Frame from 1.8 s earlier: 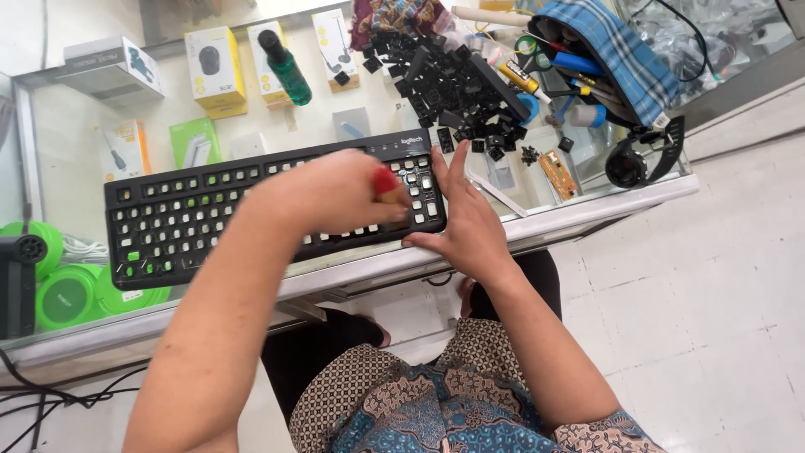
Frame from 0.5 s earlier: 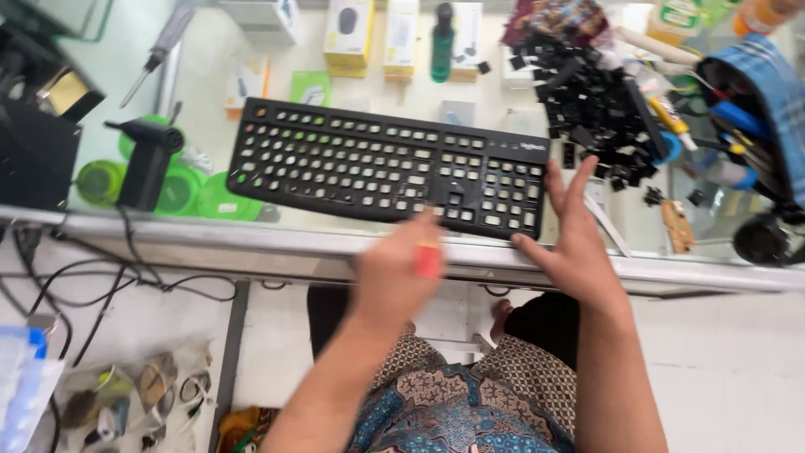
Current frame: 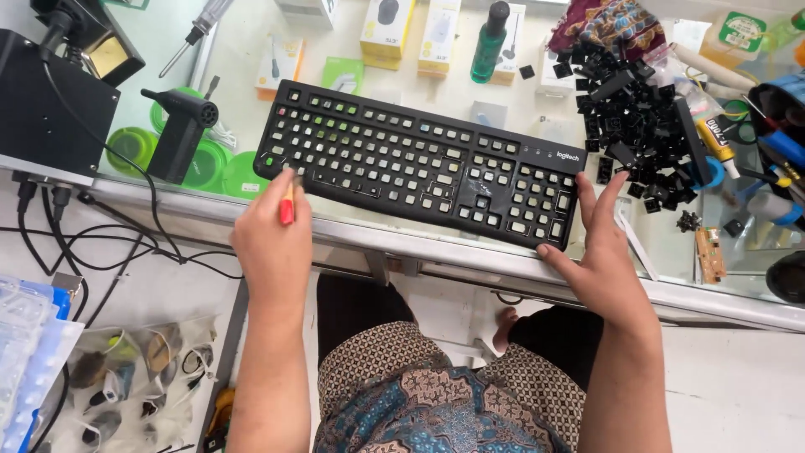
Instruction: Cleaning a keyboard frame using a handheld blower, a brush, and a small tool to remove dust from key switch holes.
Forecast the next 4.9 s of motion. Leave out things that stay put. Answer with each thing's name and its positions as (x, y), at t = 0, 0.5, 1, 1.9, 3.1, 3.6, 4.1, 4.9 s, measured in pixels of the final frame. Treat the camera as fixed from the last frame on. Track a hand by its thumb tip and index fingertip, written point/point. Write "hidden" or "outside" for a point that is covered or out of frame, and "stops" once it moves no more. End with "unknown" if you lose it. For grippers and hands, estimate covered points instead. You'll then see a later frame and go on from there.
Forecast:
red-tipped wooden brush: (289, 195) (447, 170) (498, 170) (487, 116) (621, 106) (603, 137) (554, 128) (528, 111)
left hand: (296, 193)/(291, 172) (466, 172)/(456, 169) (512, 170)/(502, 176) (505, 110)/(500, 115) (632, 115)/(608, 123) (616, 143)/(603, 139) (566, 129)/(559, 129) (539, 117)/(517, 128)
right hand: (544, 245)/(621, 170) (549, 252)/(624, 168) (554, 255)/(624, 170) (548, 246)/(624, 176) (524, 241)/(553, 212) stops

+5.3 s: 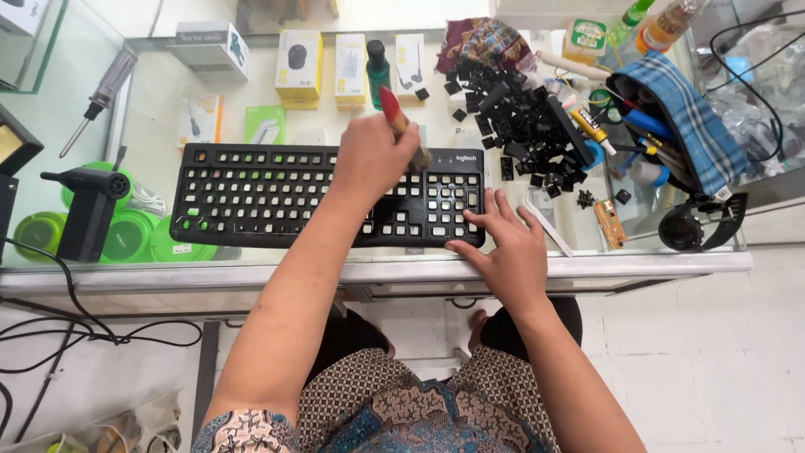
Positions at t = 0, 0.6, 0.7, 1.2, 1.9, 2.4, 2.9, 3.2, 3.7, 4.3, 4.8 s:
red-tipped wooden brush: (402, 130) (404, 130) (375, 132) (381, 158) (386, 158) (395, 161) (399, 153) (411, 150) (410, 154) (364, 152) (357, 203)
left hand: (427, 132)/(416, 149) (422, 132)/(413, 146) (393, 131)/(385, 141) (400, 161)/(386, 180) (404, 153)/(380, 171) (411, 153)/(382, 162) (420, 154)/(398, 160) (426, 155)/(410, 156) (430, 161)/(410, 165) (374, 149)/(364, 155) (373, 197)/(368, 193)

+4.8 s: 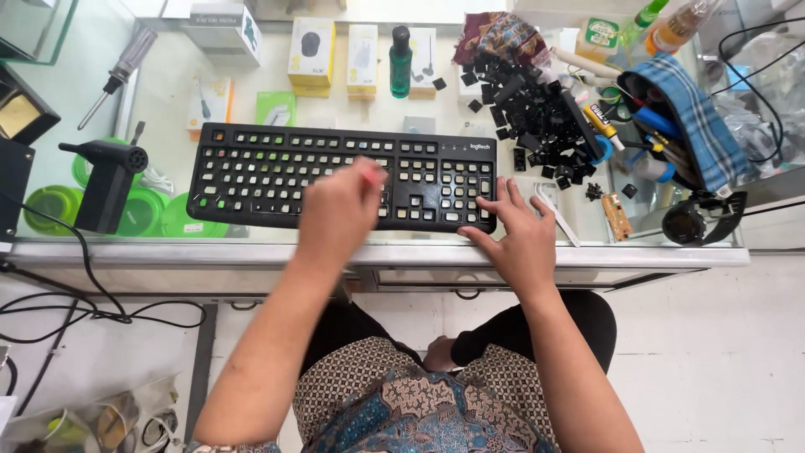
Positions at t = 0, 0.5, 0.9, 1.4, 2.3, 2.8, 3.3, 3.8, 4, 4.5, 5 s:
red-tipped wooden brush: (370, 186) (334, 233) (391, 218) (407, 186) (419, 192) (421, 203) (427, 222) (419, 207) (430, 213) (354, 182) (404, 190)
left hand: (386, 180)/(380, 177) (340, 235)/(346, 217) (388, 222)/(406, 220) (417, 186)/(421, 191) (435, 193)/(420, 194) (438, 189)/(419, 207) (444, 207)/(433, 224) (438, 195)/(418, 210) (452, 205)/(432, 214) (365, 172)/(350, 202) (431, 186)/(402, 216)

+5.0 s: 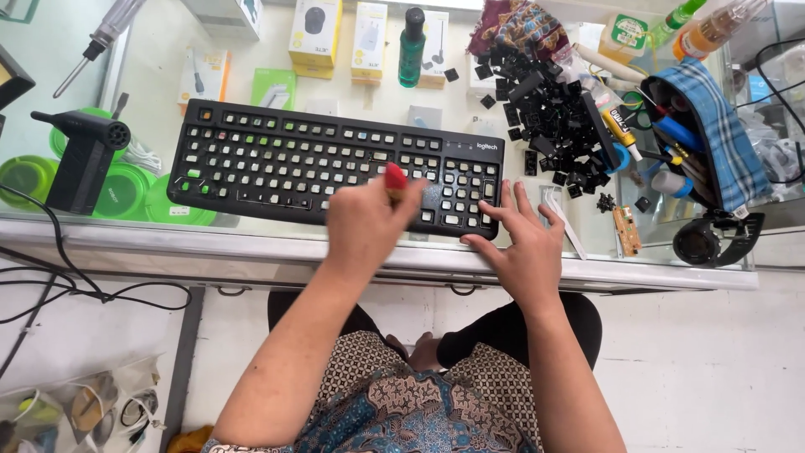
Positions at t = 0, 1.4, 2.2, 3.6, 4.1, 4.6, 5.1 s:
black keyboard frame: (337, 169) (337, 169) (337, 169) (337, 169) (328, 182) (315, 171) (291, 196)
red-tipped wooden brush: (405, 189) (152, 171) (169, 158) (150, 222) (168, 219) (160, 257) (152, 297)
green bottle with black cap: (411, 50) (411, 50) (411, 50) (411, 50) (427, 44) (517, 197) (539, 209)
left hand: (434, 187)/(401, 216) (149, 148)/(157, 170) (175, 139)/(181, 171) (186, 220)/(171, 205) (218, 226)/(192, 203) (260, 170)/(244, 153) (203, 226)/(188, 212)
right hand: (462, 237)/(481, 207) (466, 243)/(482, 212) (466, 242)/(484, 212) (483, 217)/(505, 176) (405, 69)/(431, 40) (492, 210)/(512, 182) (514, 217)/(539, 196)

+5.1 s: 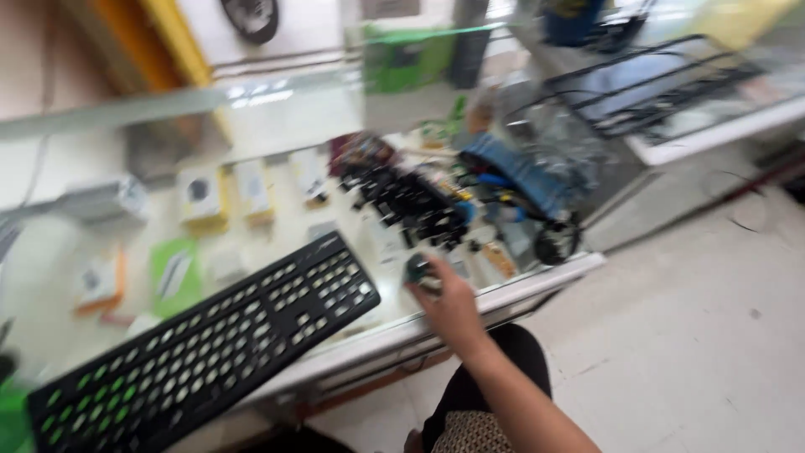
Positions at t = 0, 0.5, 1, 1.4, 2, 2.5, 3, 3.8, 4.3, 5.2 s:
black keyboard frame: (214, 352) (208, 366) (238, 281) (257, 256) stops
red-tipped wooden brush: outside outside (248, 409) (227, 396) (261, 367) (266, 349) (272, 356) (274, 341) (265, 348) (249, 361)
green bottle with black cap: (421, 272) (412, 265) (406, 259) stops
left hand: (120, 429)/(98, 421) outside (281, 396)/(271, 395) (253, 384)/(236, 361) (269, 347)/(271, 359) (278, 336)/(268, 369) (280, 356)/(254, 385) (285, 330)/(264, 365) (377, 376)/(376, 341) (268, 338)/(261, 368)
right hand: (409, 285)/(419, 261) (404, 283)/(414, 263) (398, 328)/(410, 299) (311, 338)/(301, 303) (309, 387)/(295, 301) (308, 389)/(295, 301) (309, 384)/(294, 301) (312, 385)/(296, 303) (312, 354)/(290, 297) (311, 385)/(304, 319)

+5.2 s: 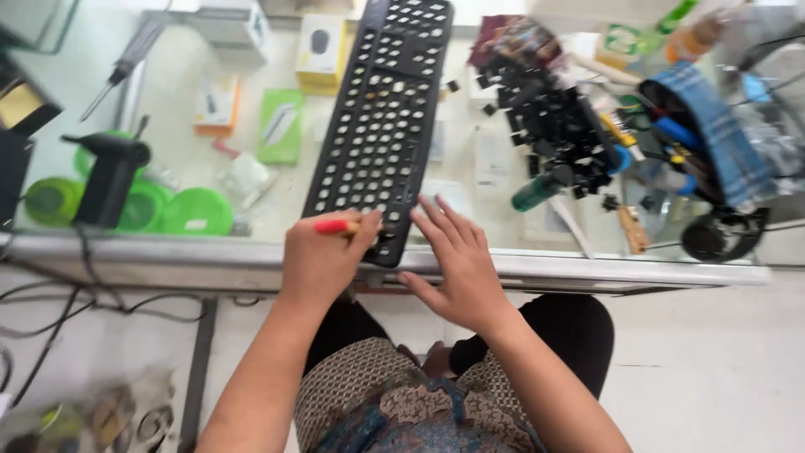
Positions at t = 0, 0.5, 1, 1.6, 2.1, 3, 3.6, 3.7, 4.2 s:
red-tipped wooden brush: (352, 228) (324, 223) (332, 239) (314, 183) (352, 197) (337, 176) (356, 173) (360, 166) (345, 147)
left hand: (376, 213)/(360, 239) (340, 208)/(322, 243) (336, 226)/(315, 254) (344, 181)/(320, 205) (365, 187)/(331, 226) (362, 169)/(332, 207) (377, 166)/(340, 200) (380, 156)/(349, 189) (361, 147)/(328, 183)
right hand: (402, 274)/(418, 209) (372, 260)/(391, 201) (372, 262)/(391, 205) (370, 261)/(392, 205) (372, 262)/(393, 204) (372, 263)/(394, 202) (370, 264)/(401, 188) stops

